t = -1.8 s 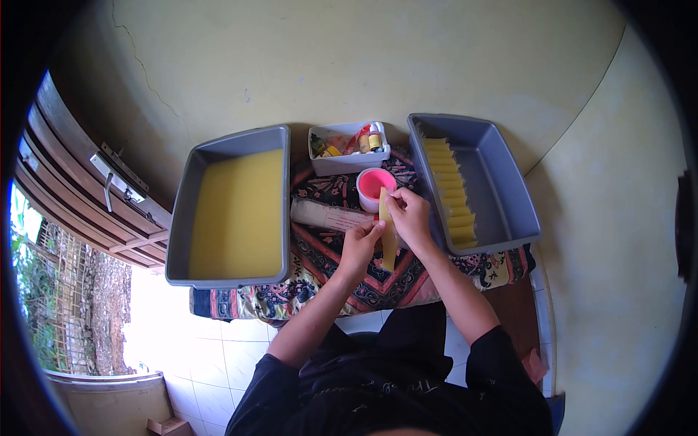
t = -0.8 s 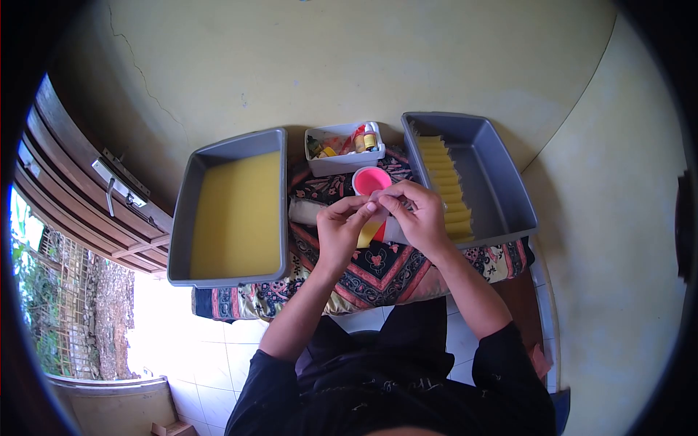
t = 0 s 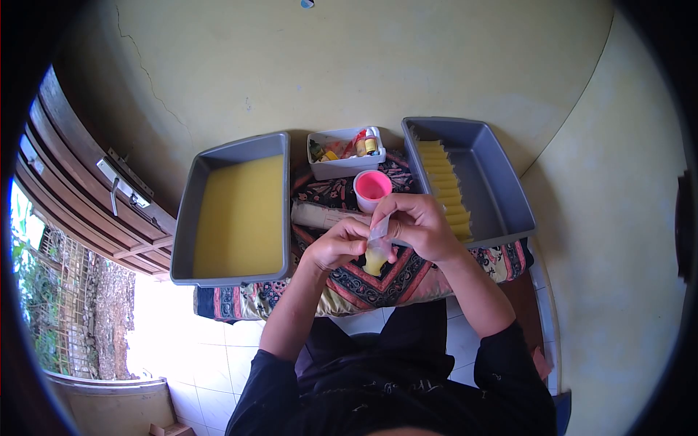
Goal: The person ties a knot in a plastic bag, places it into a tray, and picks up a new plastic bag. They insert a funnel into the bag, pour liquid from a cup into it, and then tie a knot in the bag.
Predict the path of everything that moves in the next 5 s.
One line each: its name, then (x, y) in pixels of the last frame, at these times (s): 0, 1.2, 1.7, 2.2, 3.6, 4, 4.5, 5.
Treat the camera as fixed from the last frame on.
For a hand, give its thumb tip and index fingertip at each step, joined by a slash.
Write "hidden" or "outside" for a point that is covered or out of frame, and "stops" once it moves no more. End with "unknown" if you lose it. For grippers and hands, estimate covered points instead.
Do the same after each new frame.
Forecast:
plastic tube bag of yellow liquid: (375, 253) (368, 257) (357, 246) (357, 252) hidden hidden hidden (347, 260)
left hand: (358, 245)/(385, 243) (371, 239)/(369, 256) (364, 216)/(367, 229) (371, 227)/(375, 226) (367, 240)/(365, 233) (365, 252)/(366, 246) (362, 247)/(358, 239) (363, 256)/(360, 249)
right hand: (379, 223)/(375, 222) (381, 201)/(379, 207) (378, 215)/(370, 204) (379, 224)/(382, 224) (361, 224)/(366, 226) (366, 236)/(375, 236) (360, 235)/(362, 243) (370, 256)/(369, 253)

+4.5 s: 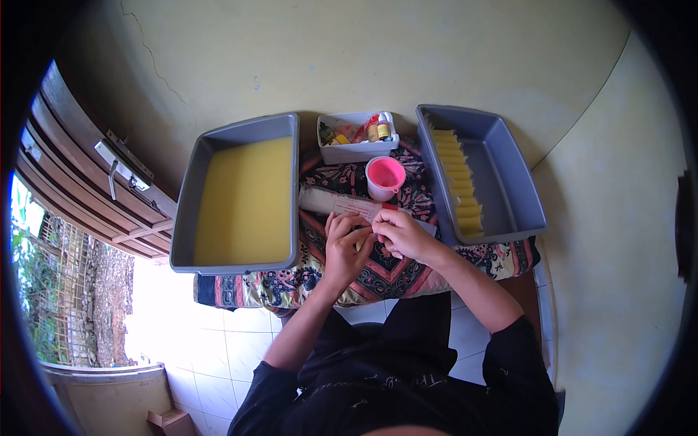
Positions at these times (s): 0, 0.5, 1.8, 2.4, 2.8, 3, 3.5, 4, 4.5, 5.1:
plastic tube bag of yellow liquid: hidden (358, 250) (365, 253) hidden hidden hidden hidden hidden hidden (388, 245)
right hand: (373, 224)/(375, 233) (382, 246)/(382, 244) (380, 232)/(379, 223) (382, 230)/(372, 225) (377, 228)/(378, 228) (379, 229)/(379, 233) (388, 220)/(387, 231) (378, 231)/(376, 230) (379, 225)/(383, 231) (394, 213)/(394, 223)

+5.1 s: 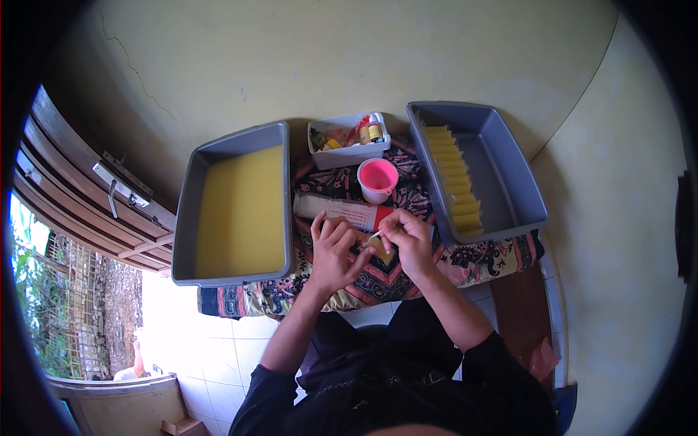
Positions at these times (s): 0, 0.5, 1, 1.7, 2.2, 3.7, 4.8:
plastic tube bag of yellow liquid: (381, 250) (361, 244) (365, 248) (369, 246) (377, 250) (377, 225) (481, 208)
left hand: (373, 247)/(359, 239) (372, 243)/(360, 237) (363, 235)/(354, 236) (372, 244)/(371, 236) (374, 239)/(372, 230) (338, 219)/(343, 219) (458, 213)/(464, 210)
right hand: (384, 217)/(385, 227) (378, 227)/(380, 232) (371, 232)/(372, 235) (378, 224)/(382, 232) (377, 217)/(380, 222) (400, 226)/(396, 212) (497, 205)/(496, 197)

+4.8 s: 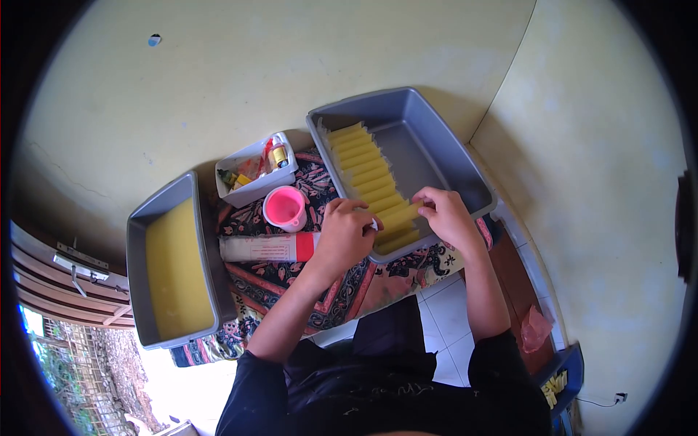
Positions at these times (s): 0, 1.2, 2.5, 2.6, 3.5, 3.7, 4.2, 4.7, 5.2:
plastic tube bag of yellow liquid: (398, 217) (400, 232) (383, 243) stops
left hand: (371, 229)/(377, 224) (378, 236)/(369, 239) (312, 250)/(313, 240) (300, 260)/(301, 250) (320, 260)/(321, 241) (319, 254)/(321, 240) (310, 253)/(313, 246) (304, 251)/(309, 242) (313, 248)/(310, 241)
right hand: (421, 206)/(418, 197) (422, 218)/(421, 219) (362, 215)/(370, 218) (345, 228)/(351, 228) (344, 250)/(339, 238) (330, 248)/(333, 242) (316, 258)/(323, 254) (317, 280)/(324, 265) (329, 280)/(335, 261)

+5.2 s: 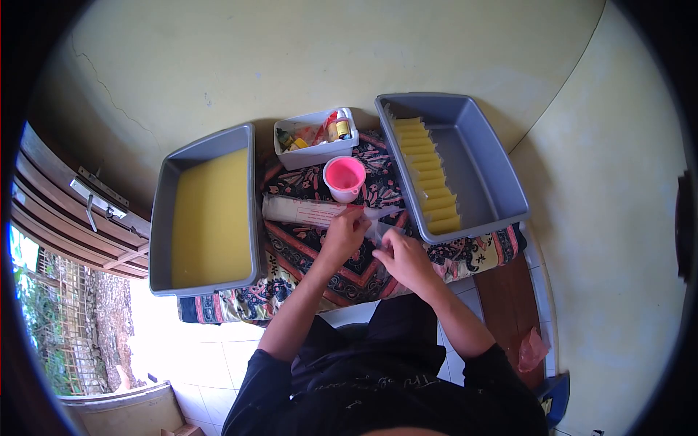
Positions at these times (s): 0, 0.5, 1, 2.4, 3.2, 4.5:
clear plastic tube bag: (376, 230) (367, 219) (384, 207) (398, 161) (347, 226) (336, 255)
left hand: (365, 220)/(363, 213) (367, 228)/(362, 216) (369, 223)/(363, 215) (364, 229)/(370, 206) (271, 224)/(309, 216) (327, 224)/(328, 223)
right hand: (376, 253)/(385, 236) (376, 218)/(380, 215) (410, 196)/(412, 193) (445, 177)/(448, 171) (400, 190)/(401, 165) (345, 220)/(346, 216)

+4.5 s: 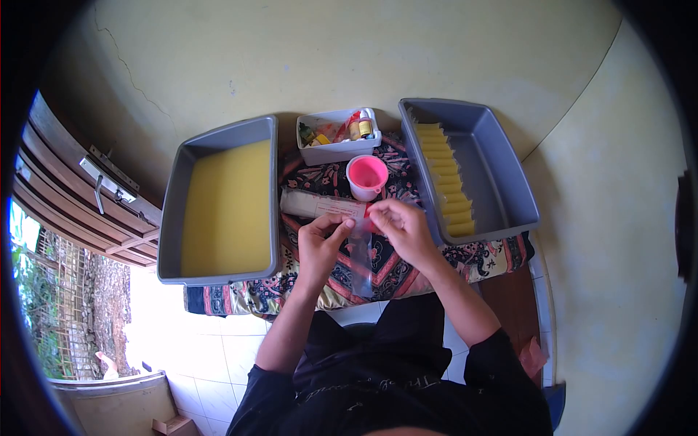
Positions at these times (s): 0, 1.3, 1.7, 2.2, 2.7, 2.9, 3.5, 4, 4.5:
clear plastic tube bag: (360, 251) (364, 253) (365, 246) (360, 246) (354, 246) (352, 249) (342, 238) (341, 258) (350, 260)
pink funnel: (366, 172) (378, 166) (384, 161) (384, 175) (374, 183) (369, 187) (348, 194) (327, 200) (345, 202)
translucent white plastic cup: (365, 189) (365, 189) (365, 189) (365, 189) (365, 189) (365, 189) (365, 189) (364, 175) (367, 151)
left hand: (353, 219)/(353, 219) (340, 218)/(338, 218) (343, 210)/(340, 209) unknown
right hand: (371, 216)/(371, 213) (385, 179)/(388, 176) (398, 177)/(398, 174) (409, 190)/(406, 185) (394, 201)/(394, 195) (388, 206)/(389, 197) (361, 205)/(367, 198) (378, 173)/(381, 187) (387, 158)/(386, 171)

